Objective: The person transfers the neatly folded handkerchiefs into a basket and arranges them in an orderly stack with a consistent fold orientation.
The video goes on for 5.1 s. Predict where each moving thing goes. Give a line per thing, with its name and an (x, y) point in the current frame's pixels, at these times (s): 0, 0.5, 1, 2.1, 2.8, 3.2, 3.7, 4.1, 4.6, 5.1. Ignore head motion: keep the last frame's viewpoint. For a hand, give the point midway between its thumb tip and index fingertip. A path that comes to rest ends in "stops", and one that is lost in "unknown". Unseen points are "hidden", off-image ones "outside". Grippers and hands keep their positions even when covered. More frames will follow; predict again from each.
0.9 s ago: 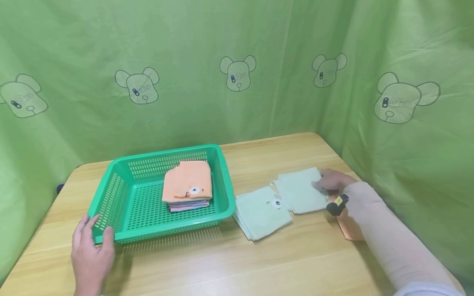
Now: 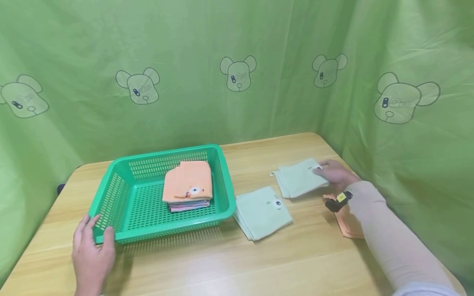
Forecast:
folded light green handkerchief: (302, 178) (301, 174) (299, 170) (287, 155) (275, 146) (264, 143) (250, 141) (241, 140) (233, 141) (217, 143)
right hand: (325, 167) (324, 162) (319, 155) (304, 137) (293, 131) (284, 128) (270, 126) (261, 126) (251, 126) (236, 127)

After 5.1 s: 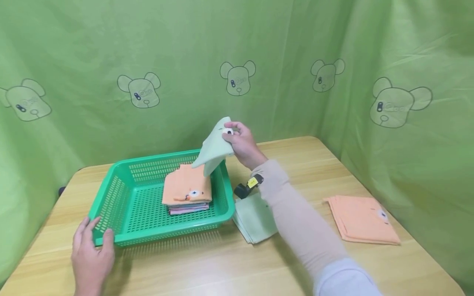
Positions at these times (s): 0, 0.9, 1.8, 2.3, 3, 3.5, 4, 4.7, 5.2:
folded light green handkerchief: (217, 146) (195, 148) (185, 162) (177, 165) (189, 177) (191, 180) stops
right hand: (235, 131) (219, 135) (206, 148) (201, 157) (213, 171) (215, 174) (216, 173) (212, 169) (212, 161)

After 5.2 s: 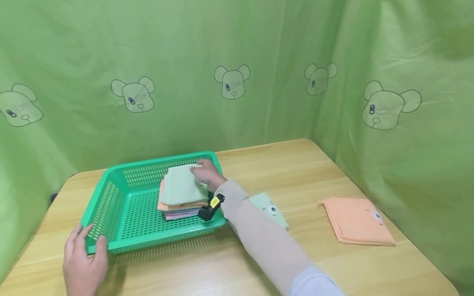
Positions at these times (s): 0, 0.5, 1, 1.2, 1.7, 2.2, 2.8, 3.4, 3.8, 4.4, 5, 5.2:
folded light green handkerchief: (268, 210) (268, 210) (268, 210) (268, 210) (268, 210) (268, 210) (268, 210) (258, 217) (261, 208) (265, 194) (264, 180) (263, 178)
right hand: (207, 164) (211, 157) (226, 153) (233, 153) (248, 159) (265, 171) (276, 186) (277, 199) (277, 191) (286, 180) (285, 171) (284, 170)

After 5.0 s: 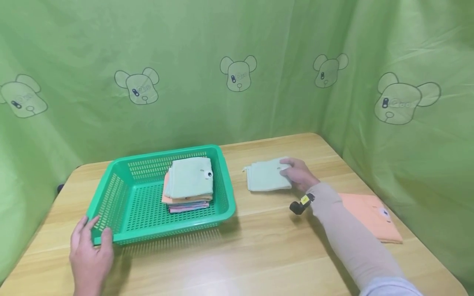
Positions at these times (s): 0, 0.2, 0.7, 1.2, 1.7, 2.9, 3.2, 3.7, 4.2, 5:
folded light green handkerchief: (269, 175) (268, 173) (267, 172) (267, 168) (264, 165) (258, 151) (255, 149) (252, 146) (245, 145) (230, 146)
right hand: (291, 167) (290, 165) (287, 162) (286, 157) (283, 153) (277, 140) (276, 138) (272, 135) (266, 133) (251, 135)

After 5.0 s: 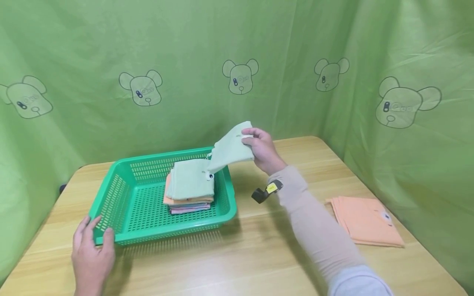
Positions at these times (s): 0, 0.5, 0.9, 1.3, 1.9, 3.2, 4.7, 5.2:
folded light green handkerchief: (232, 147) (223, 149) (215, 150) (209, 152) (202, 157) (187, 159) (187, 174) (188, 175)
right hand: (252, 137) (243, 138) (237, 140) (231, 141) (224, 146) (209, 149) (210, 165) (210, 165)

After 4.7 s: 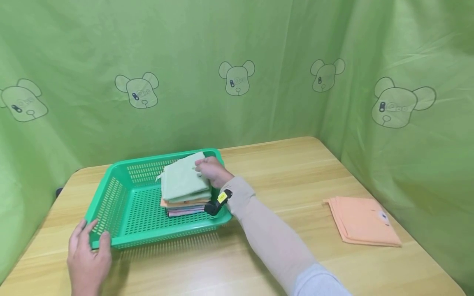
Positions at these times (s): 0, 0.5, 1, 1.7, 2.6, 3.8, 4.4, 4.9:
right hand: (207, 167) (207, 166) (205, 169) (205, 169) (206, 165) (228, 149) (268, 145) (295, 150)

